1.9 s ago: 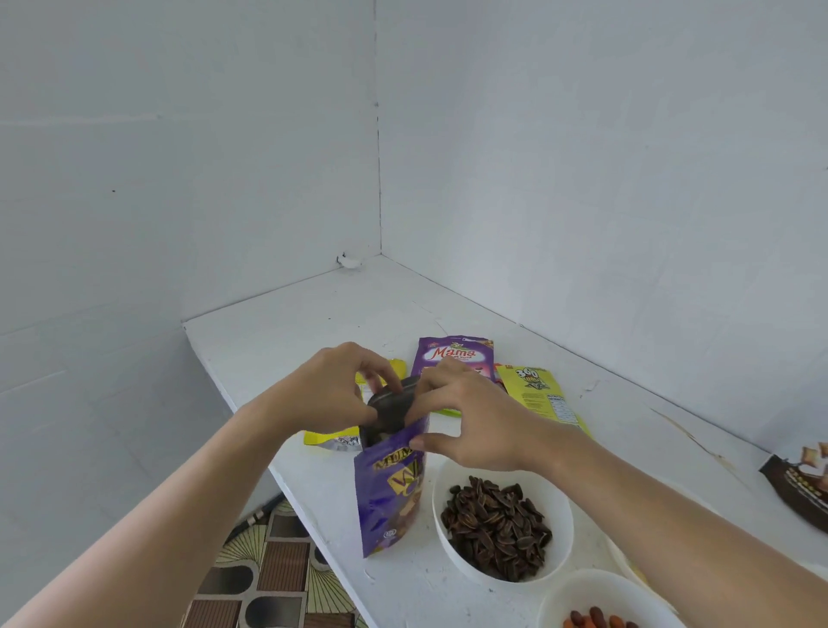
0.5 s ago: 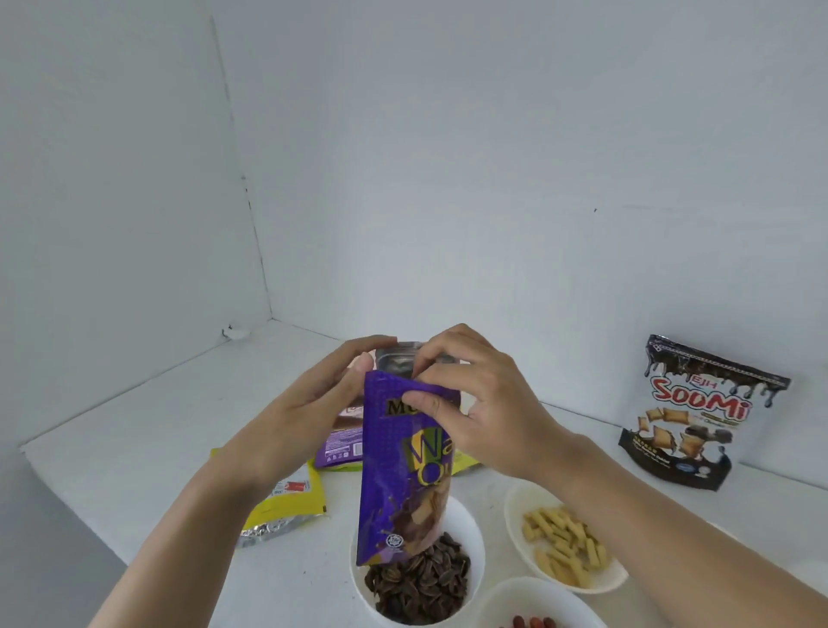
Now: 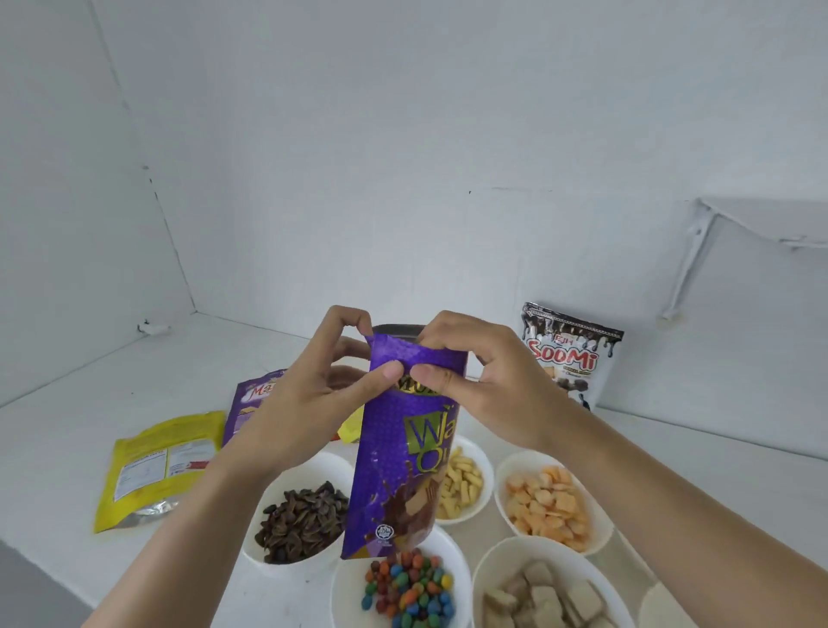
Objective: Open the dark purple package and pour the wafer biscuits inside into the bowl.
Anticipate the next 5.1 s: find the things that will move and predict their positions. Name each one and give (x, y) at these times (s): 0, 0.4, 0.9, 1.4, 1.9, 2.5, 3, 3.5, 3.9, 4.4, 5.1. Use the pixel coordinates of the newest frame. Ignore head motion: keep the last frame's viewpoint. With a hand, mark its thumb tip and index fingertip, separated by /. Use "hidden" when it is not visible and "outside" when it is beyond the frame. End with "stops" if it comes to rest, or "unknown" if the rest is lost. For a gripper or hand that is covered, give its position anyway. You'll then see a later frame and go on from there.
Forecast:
purple Mum's Bake wafer pouch: (404, 444) (557, 502) (695, 546) (719, 616) (696, 620) outside (736, 613) outside (768, 588) (792, 583) (807, 575)
left hand: (392, 367)/(373, 340) (543, 423)/(531, 364) outside/(627, 525) outside/(622, 607) (567, 613)/(568, 561) (609, 616)/(614, 561) (700, 575)/(680, 519) (721, 590)/(718, 537) (806, 564)/(801, 505) outside/(826, 499) outside
right hand: (413, 366)/(414, 372) (564, 409)/(562, 405) (733, 425)/(732, 449) (773, 477)/(756, 491) (784, 534)/(801, 487) (781, 588)/(801, 571) (797, 575)/outside (763, 620)/(787, 610) (804, 618)/(825, 589) outside outside

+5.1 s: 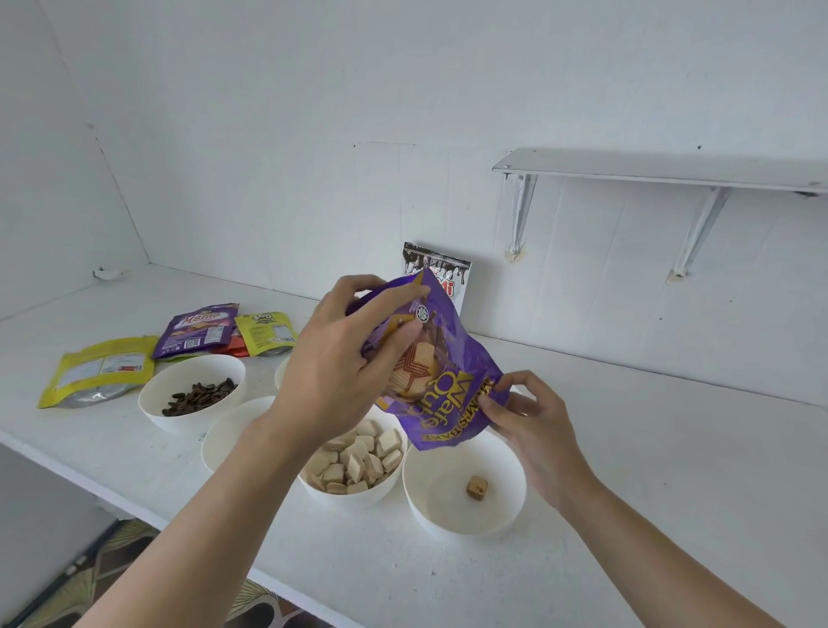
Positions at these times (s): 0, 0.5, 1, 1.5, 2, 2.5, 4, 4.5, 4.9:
purple Mum's Bake wafer pouch: (428, 363) (429, 386) (428, 401) (432, 392) (435, 399) (440, 415) (462, 388) (455, 399) (457, 385)
left hand: (408, 321)/(419, 288) (413, 335)/(428, 309) (417, 346)/(429, 317) (426, 338)/(440, 313) (435, 344)/(446, 319) (445, 363)/(459, 335) (446, 355)/(428, 308) (454, 360)/(447, 345) (446, 340)/(404, 340)
right hand: (481, 401)/(496, 398) (474, 423)/(491, 424) (470, 436)/(488, 435) (476, 430)/(495, 432) (473, 436)/(492, 438) (462, 439)/(475, 431) (483, 360)/(509, 312) (483, 371)/(482, 347) (498, 340)/(508, 346)

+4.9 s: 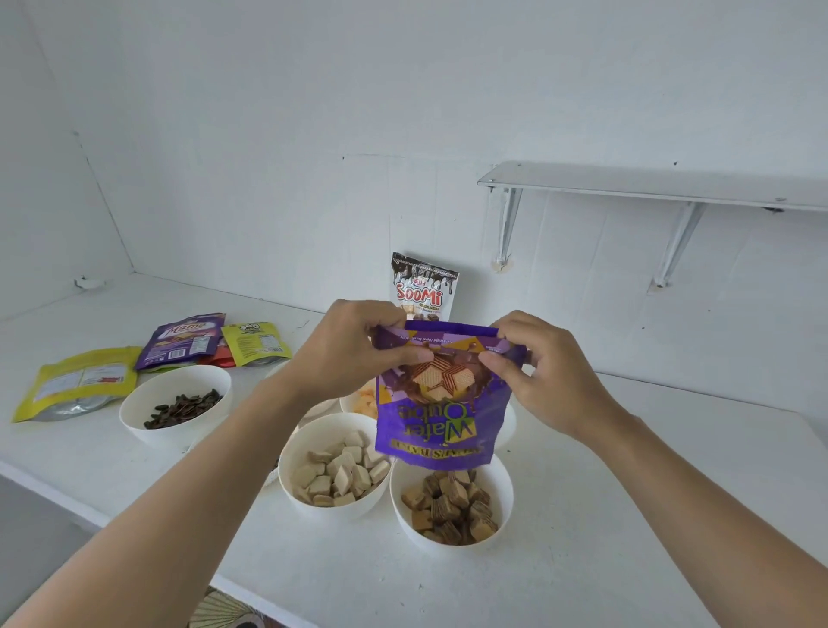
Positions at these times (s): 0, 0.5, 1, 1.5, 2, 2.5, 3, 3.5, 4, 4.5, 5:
purple Mum's Bake wafer pouch: (442, 395) (439, 398) (425, 397) (398, 323) (320, 361) (205, 318) (91, 336) (96, 387) (94, 371) (74, 378) (74, 378)
left hand: (432, 350)/(391, 350) (414, 349)/(409, 336) (404, 337)/(374, 342) (352, 311)/(352, 343) (279, 398)/(267, 355) (150, 340)/(128, 298) (39, 346)/(24, 321) (56, 386)/(59, 375) (55, 366)/(48, 365) (111, 275)/(115, 277) (312, 277)/(311, 277)
right hand: (483, 350)/(493, 356) (473, 347)/(491, 323) (468, 337)/(478, 341) (461, 323)/(449, 337) (337, 408)/(349, 346) (207, 339)/(224, 299) (81, 341)/(101, 315) (99, 381)/(106, 367) (103, 373)/(114, 350) (159, 283)/(160, 280) (358, 283)/(356, 278)

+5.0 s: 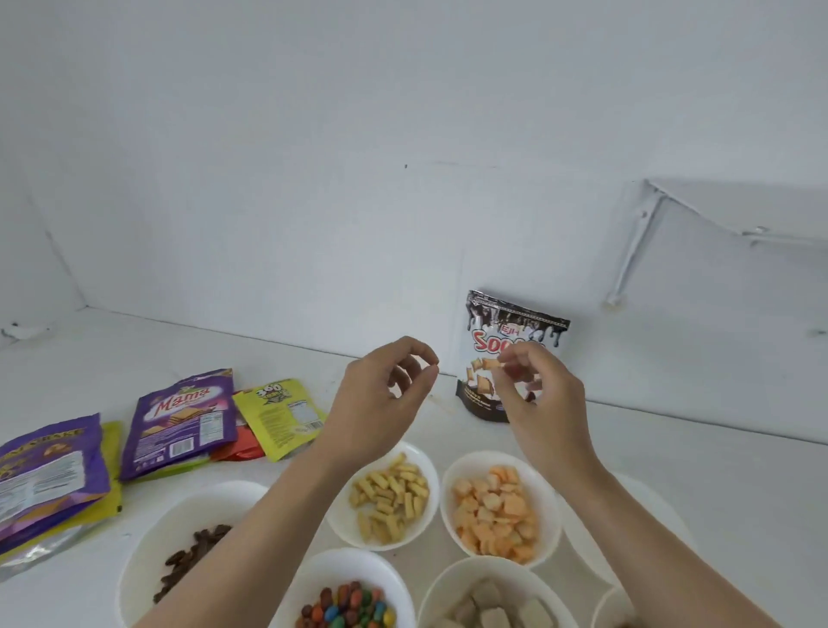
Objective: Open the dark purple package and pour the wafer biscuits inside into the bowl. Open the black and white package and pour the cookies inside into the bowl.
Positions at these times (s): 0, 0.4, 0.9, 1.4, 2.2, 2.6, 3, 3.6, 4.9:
black and white SooMi cookie pouch: (507, 355) (507, 355) (502, 365) (498, 366) (157, 393) (2, 481) (66, 535) (69, 548) (72, 544)
left hand: (434, 370)/(438, 373) (499, 351)/(500, 343) (504, 319)/(501, 318) (468, 326)/(478, 319) outside outside outside outside outside
right hand: (496, 370)/(497, 365) (572, 360)/(573, 350) (549, 341)/(555, 321) (555, 335)/(557, 319) (202, 322)/(157, 277) (8, 397)/outside (69, 454)/(27, 438) outside outside

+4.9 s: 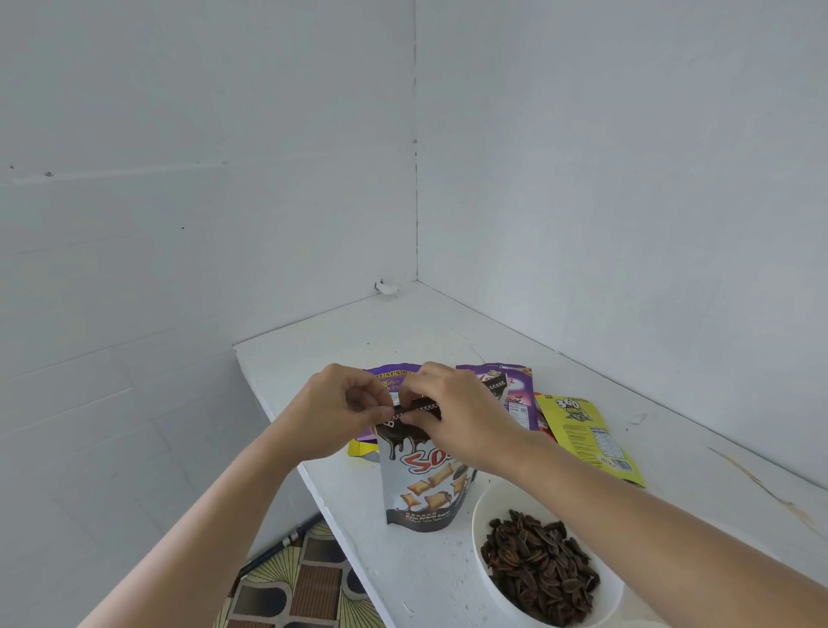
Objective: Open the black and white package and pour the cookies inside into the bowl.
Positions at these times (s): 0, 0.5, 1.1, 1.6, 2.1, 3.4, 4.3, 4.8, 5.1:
black and white SooMi cookie pouch: (428, 464) (437, 469) (448, 478) (453, 478) (455, 476) (455, 490) (455, 491) (452, 497) (441, 500)
left hand: (385, 412)/(387, 414) (406, 412)/(403, 419) (417, 431)/(422, 431) (430, 445)/(438, 437) (428, 430)/(437, 426) (434, 442)/(443, 438) (456, 425)/(458, 427) (450, 440)/(460, 436) (436, 435)/(455, 438)
right hand: (400, 413)/(400, 406) (420, 413)/(405, 411) (427, 424)/(423, 425) (440, 427)/(444, 429) (445, 415)/(439, 418) (451, 431)/(445, 436) (467, 415)/(452, 414) (465, 424)/(461, 424) (466, 433)/(470, 436)

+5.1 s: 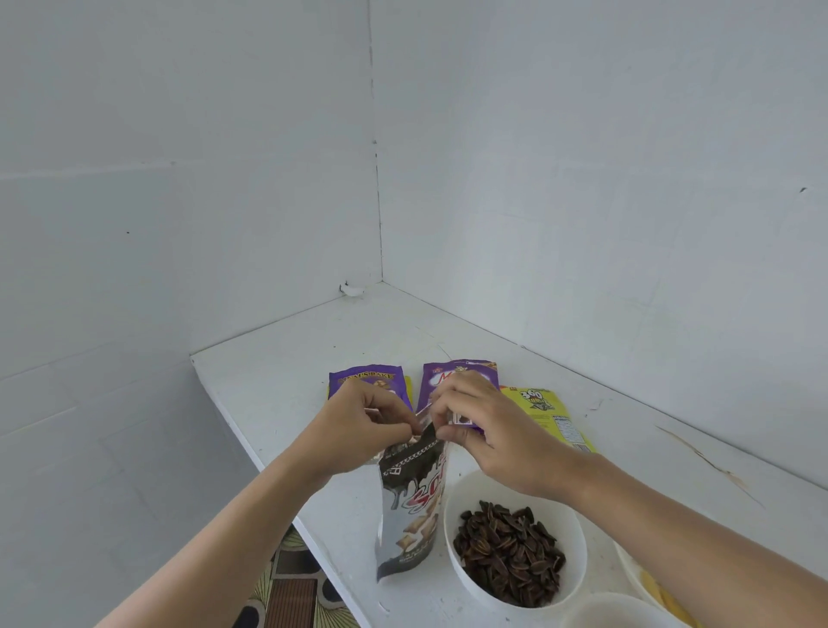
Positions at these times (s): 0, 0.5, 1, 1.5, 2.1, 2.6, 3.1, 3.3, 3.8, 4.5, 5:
black and white SooMi cookie pouch: (411, 496) (413, 498) (426, 488) (419, 496) (414, 499) (421, 441) (581, 416) (658, 448) outside outside outside
left hand: (404, 432)/(423, 434) (432, 422)/(453, 400) (380, 398)/(398, 400) (372, 414)/(405, 414) (368, 432)/(410, 410) (362, 326)/(401, 329) (558, 356)/(564, 303) (617, 377)/(634, 360) outside outside outside
right hand: (434, 428)/(437, 430) (432, 426)/(427, 407) (470, 437)/(477, 441) (433, 483)/(442, 473) (454, 467)/(442, 458) (453, 390)/(462, 384) (614, 335)/(620, 329) (709, 352)/(725, 363) outside outside outside

